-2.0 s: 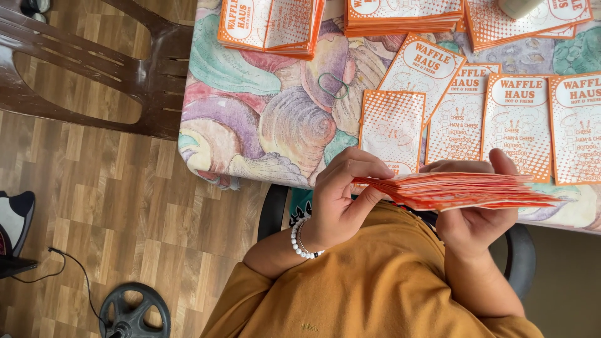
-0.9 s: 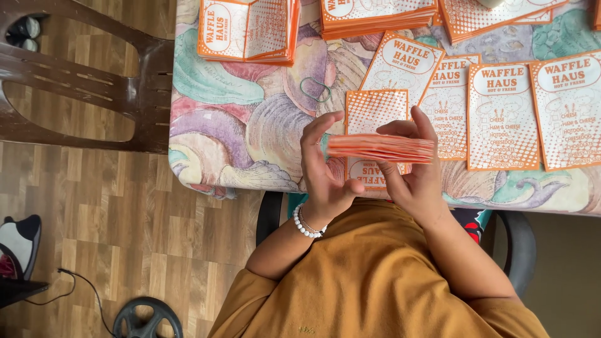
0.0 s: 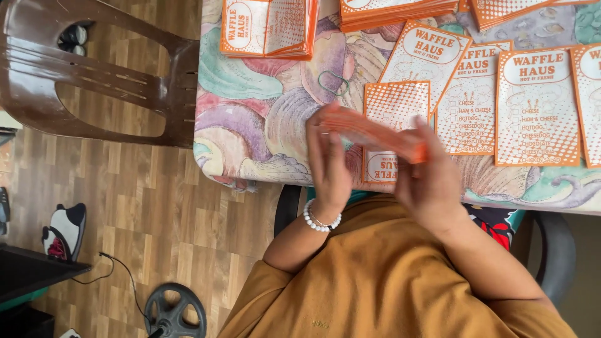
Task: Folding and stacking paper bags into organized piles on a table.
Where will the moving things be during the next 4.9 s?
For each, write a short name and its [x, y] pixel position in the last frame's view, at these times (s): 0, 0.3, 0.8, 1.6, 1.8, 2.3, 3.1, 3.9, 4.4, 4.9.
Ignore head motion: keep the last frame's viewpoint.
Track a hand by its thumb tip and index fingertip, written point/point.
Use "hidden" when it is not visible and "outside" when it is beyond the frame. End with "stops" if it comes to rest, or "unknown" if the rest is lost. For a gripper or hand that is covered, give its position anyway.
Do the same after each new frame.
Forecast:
stack of orange and white paper bags: [373, 133] [513, 104] [517, 114] [443, 131] [428, 141] [408, 155] [337, 150] [344, 139] [358, 149] [353, 162]
single Waffle Haus paper bag: [396, 117] [396, 117] [357, 136] [387, 132] hidden hidden hidden hidden hidden hidden
single Waffle Haus paper bag: hidden hidden hidden hidden hidden hidden [403, 134] [411, 180] [411, 180] hidden
left hand: [331, 135]/[337, 108] [391, 141]/[352, 106] [349, 142]/[331, 95] [376, 141]/[378, 110] [389, 160]/[386, 136] [369, 156]/[373, 147] [313, 138]/[319, 133] [322, 134]/[324, 131] [337, 147]/[339, 142] [331, 147]/[333, 138]
right hand: [404, 154]/[419, 121] [527, 112]/[579, 79] [524, 119]/[559, 94] [452, 131]/[482, 104] [430, 146]/[491, 104] [439, 170]/[430, 155] [431, 116]/[449, 88] [437, 131]/[437, 135] [395, 153]/[398, 152] [427, 128]/[449, 98]

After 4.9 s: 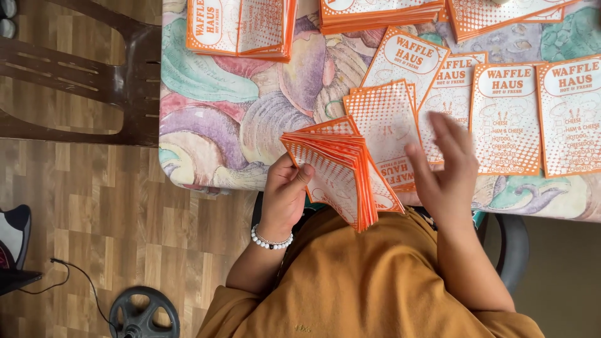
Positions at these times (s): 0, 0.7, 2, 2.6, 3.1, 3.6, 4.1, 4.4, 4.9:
stack of orange and white paper bags: [336, 177] [324, 177] [336, 185] [330, 187] [337, 187] [332, 182] [328, 173] [326, 174] [321, 174]
single Waffle Haus paper bag: hidden hidden [376, 157] [394, 144] [376, 134] hidden hidden hidden hidden
left hand: [314, 161]/[315, 151] [300, 161]/[300, 155] [313, 178]/[316, 180] [302, 180]/[310, 164] [313, 176]/[316, 172] [304, 177]/[311, 167] [306, 171]/[312, 162] [304, 168]/[307, 161] [300, 170]/[303, 164]
right hand: [410, 143]/[432, 114] [422, 128]/[432, 119] [391, 177]/[399, 169] [406, 144]/[419, 143] [371, 199]/[383, 174] [424, 133]/[439, 113] [398, 162]/[413, 146] [385, 161]/[397, 130] [408, 136]/[431, 109]

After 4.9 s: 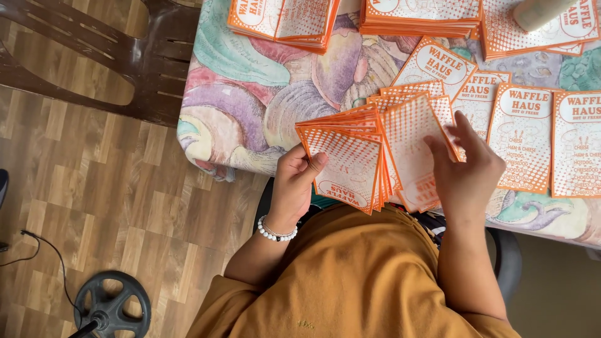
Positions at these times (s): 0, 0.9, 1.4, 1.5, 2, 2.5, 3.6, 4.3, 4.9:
stack of orange and white paper bags: [346, 161] [354, 163] [356, 162] [356, 162] [353, 159] [346, 157] [350, 159] [363, 171] [348, 165]
left hand: [326, 155]/[328, 149] [336, 150]/[338, 149] [336, 149]/[337, 147] [338, 152]/[338, 148] [337, 151]/[339, 141] [323, 148]/[324, 143] [330, 151]/[332, 143] [347, 161]/[349, 151] [331, 155]/[331, 141]
right hand: [431, 137]/[458, 113] [394, 163]/[400, 142] [389, 168]/[409, 148] [393, 169]/[413, 150] [398, 156]/[405, 129] [434, 132]/[453, 113] [440, 130]/[469, 111] [392, 156]/[385, 143] [446, 143]/[448, 142]

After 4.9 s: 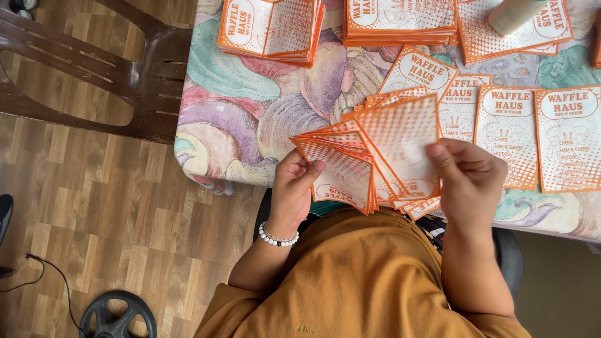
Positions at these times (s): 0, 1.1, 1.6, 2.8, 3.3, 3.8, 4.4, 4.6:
stack of orange and white paper bags: [340, 171] [348, 170] [347, 173] [343, 169] [346, 173] [344, 160] [401, 155] [401, 155]
left hand: [322, 162]/[322, 149] [334, 155]/[334, 154] [327, 157]/[329, 155] [325, 157]/[328, 153] [328, 159]/[329, 151] [324, 149]/[330, 139] [382, 166]/[355, 111] [377, 160]/[346, 108]
right hand: [433, 146]/[435, 144] [386, 164]/[396, 146] [387, 175]/[399, 138] [427, 150]/[441, 132] [397, 171]/[412, 141] [432, 145]/[464, 118] [400, 157]/[445, 110] [409, 160]/[444, 112]

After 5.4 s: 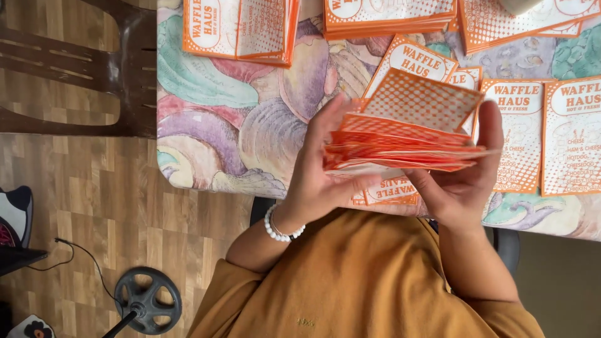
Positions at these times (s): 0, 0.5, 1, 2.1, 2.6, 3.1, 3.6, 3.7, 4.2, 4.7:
stack of orange and white paper bags: [404, 146] [321, 197] [352, 190] [386, 172] [404, 188] [393, 217] [390, 218] stops
left hand: [378, 176]/[340, 95] [306, 198]/[312, 167] [345, 182]/[339, 168] [367, 198]/[345, 166] [388, 226]/[368, 165] [359, 242]/[370, 185] [362, 250]/[372, 199] [360, 249]/[372, 201] [349, 244]/[370, 205] [347, 240]/[365, 208]
right hand: [414, 170]/[491, 110] [387, 168]/[420, 129] [400, 177]/[406, 140] [370, 184]/[379, 174] [384, 190]/[446, 149] [364, 221]/[466, 183] [364, 232]/[463, 207] [372, 232]/[462, 208] [386, 226]/[458, 211] [423, 260]/[450, 257]

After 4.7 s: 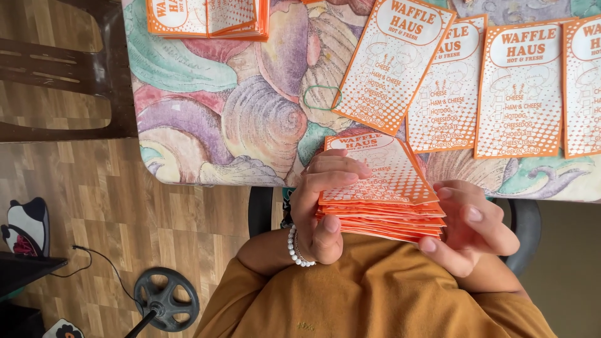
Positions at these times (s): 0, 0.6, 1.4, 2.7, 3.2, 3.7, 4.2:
left hand: [332, 218]/[352, 181] [337, 221]/[356, 185] [360, 228]/[361, 180] [349, 210]/[358, 177] [344, 203]/[355, 173] stops
right hand: [429, 237]/[457, 231] [435, 257]/[435, 261] [404, 215]/[402, 227] [392, 216]/[397, 207] [411, 212]/[405, 218] [411, 209]/[405, 225] [415, 212]/[406, 229]

